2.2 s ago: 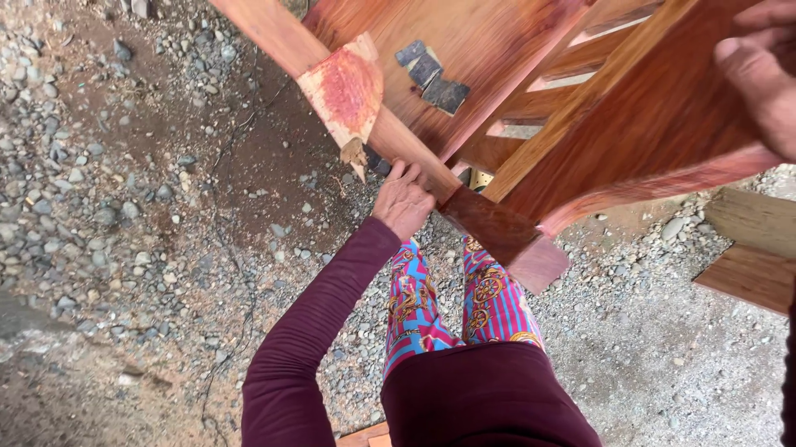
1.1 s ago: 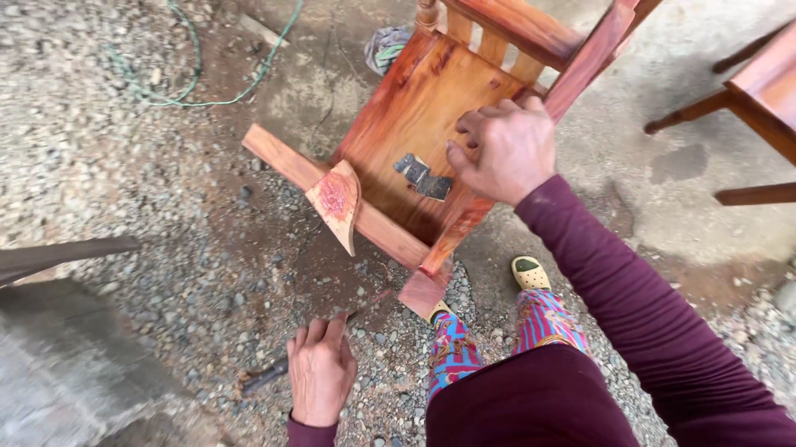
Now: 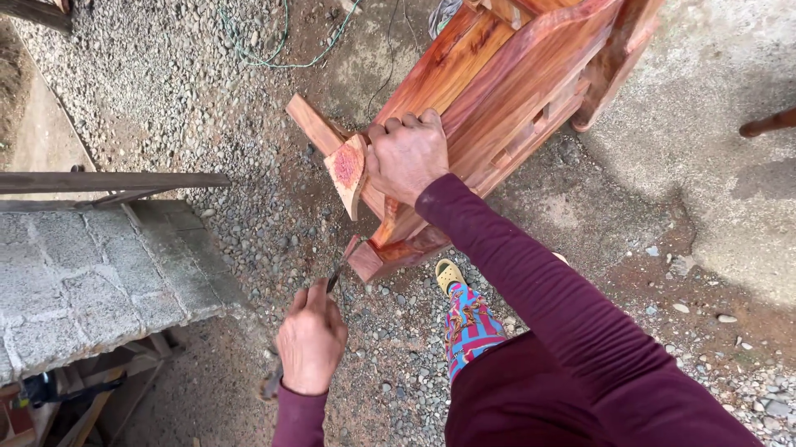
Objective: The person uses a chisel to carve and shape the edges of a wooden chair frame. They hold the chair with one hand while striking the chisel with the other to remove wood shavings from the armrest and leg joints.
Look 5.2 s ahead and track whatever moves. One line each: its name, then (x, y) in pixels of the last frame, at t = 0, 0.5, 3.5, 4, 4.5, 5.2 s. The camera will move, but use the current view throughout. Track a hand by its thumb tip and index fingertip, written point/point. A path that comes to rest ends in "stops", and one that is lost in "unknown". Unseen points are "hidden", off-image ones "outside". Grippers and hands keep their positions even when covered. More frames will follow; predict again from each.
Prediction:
dark metal chisel with frayed wooden butt: (310, 318) (377, 343) (457, 303) (452, 309) (457, 317) (455, 317)
left hand: (324, 301)/(322, 283) (375, 325)/(378, 320) unknown
right hand: (375, 153)/(385, 139) (382, 142)/(393, 132) (438, 280)/(444, 285) (446, 282)/(439, 284) (445, 288)/(438, 290) (444, 294)/(438, 296)

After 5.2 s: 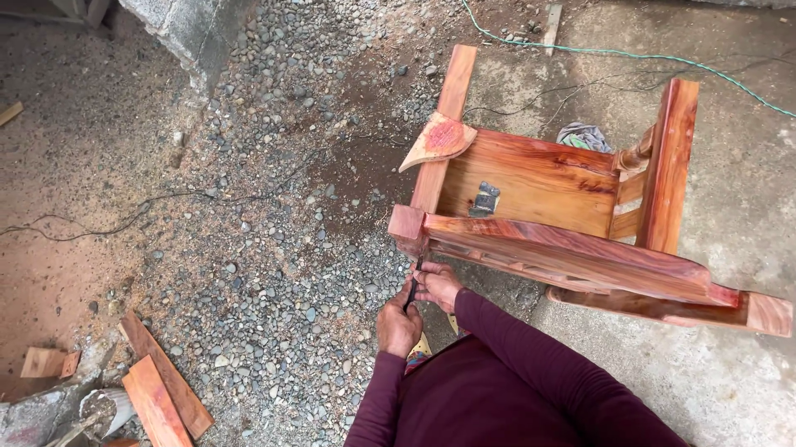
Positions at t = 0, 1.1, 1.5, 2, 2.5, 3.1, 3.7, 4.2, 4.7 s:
dark metal chisel with frayed wooden butt: (410, 294) (414, 297) (422, 303) (428, 306) stops
left hand: (410, 308)/(408, 280) (414, 311)/(411, 282) (424, 320)/(418, 303) (436, 322)/(425, 307) stops
right hand: (415, 272)/(408, 269) (419, 276)/(413, 274) (419, 286)/(416, 281) (425, 286)/(421, 280) stops

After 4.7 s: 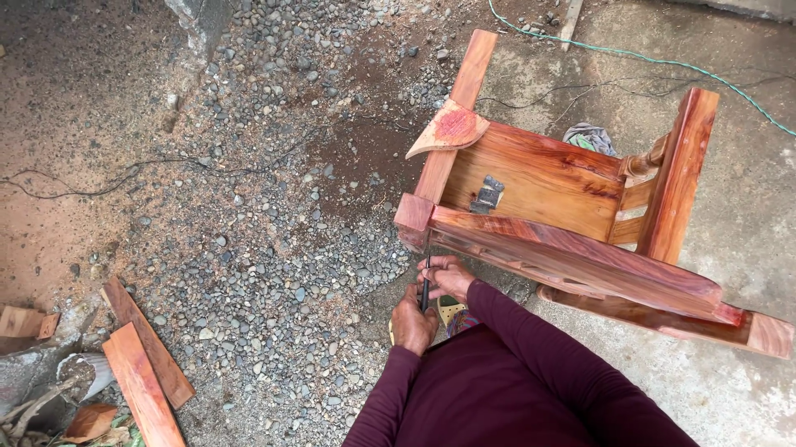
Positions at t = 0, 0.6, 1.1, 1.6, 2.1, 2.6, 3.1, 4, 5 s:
right hand: (425, 270)/(418, 267) (427, 269)/(421, 266) (428, 268)/(421, 265) (426, 266)/(420, 263) (423, 265)/(417, 261) (428, 261)/(420, 259) (431, 262)/(422, 258) (431, 259)/(424, 255) (431, 255)/(423, 250)

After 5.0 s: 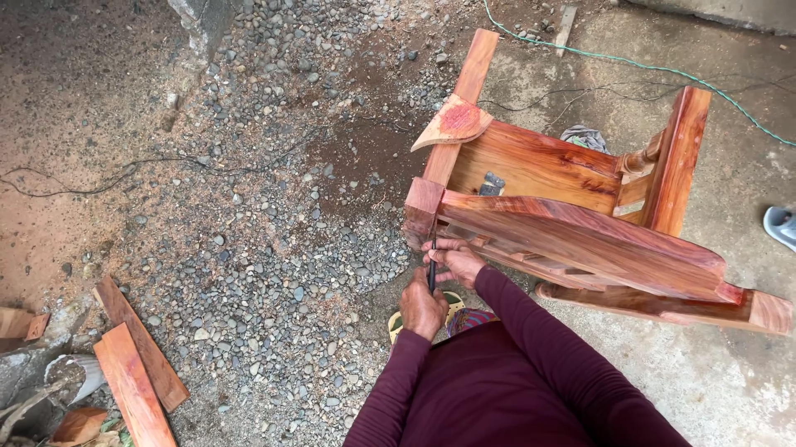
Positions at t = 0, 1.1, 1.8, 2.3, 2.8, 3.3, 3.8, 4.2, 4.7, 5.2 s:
dark metal chisel with frayed wooden butt: (432, 272) (434, 268) (438, 265) (439, 262) (437, 261) (438, 258) stops

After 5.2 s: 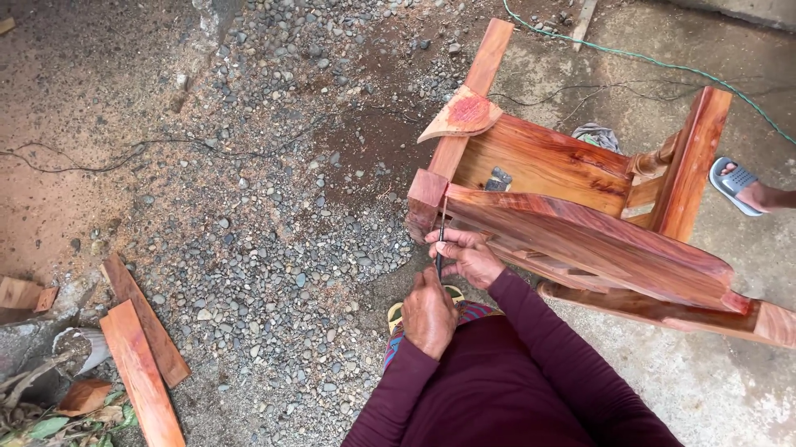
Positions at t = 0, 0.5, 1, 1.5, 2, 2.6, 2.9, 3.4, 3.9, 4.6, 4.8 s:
dark metal chisel with frayed wooden butt: (439, 262) (429, 280) (431, 268) (422, 276) (420, 269) (413, 260) (373, 237) (349, 229) (383, 183) (404, 170) (402, 173)
left hand: (442, 290)/(434, 275) (438, 317)/(426, 271) (464, 282)/(443, 244) (404, 312)/(409, 264) (430, 298)/(419, 256) (411, 275)/(411, 239) (386, 241)/(400, 209) (378, 230)/(386, 218) (420, 169)/(418, 177) (435, 157)/(430, 153) (430, 163)/(423, 156)
right hand: (440, 245)/(428, 241) (438, 242)/(425, 238) (439, 233)/(421, 230) (438, 236)/(418, 228) (421, 254)/(411, 244) (418, 254)/(407, 250) (453, 255)/(449, 236) (582, 152)/(597, 152) (569, 178)/(591, 161) (568, 162)/(591, 142) (567, 161)/(590, 145)

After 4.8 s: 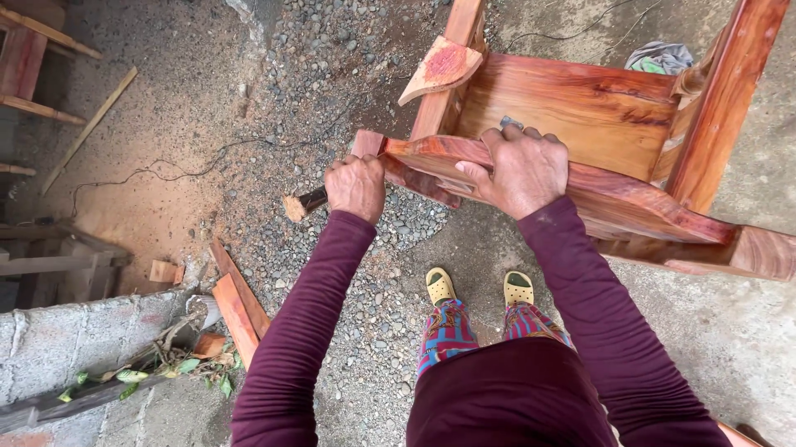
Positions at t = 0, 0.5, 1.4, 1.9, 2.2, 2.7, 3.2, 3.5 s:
dark metal chisel with frayed wooden butt: (338, 187) (337, 193) (341, 194) (313, 198) (326, 149) (335, 146) stops
left hand: (365, 176)/(361, 171) (364, 177)/(358, 170) (366, 183)/(363, 176) (335, 193)/(344, 175) (349, 163)/(347, 150) (362, 154)/(356, 148) stops
right hand: (464, 169)/(492, 149) (464, 169)/(492, 151) (465, 171)/(492, 149) (482, 187)/(471, 122) stops

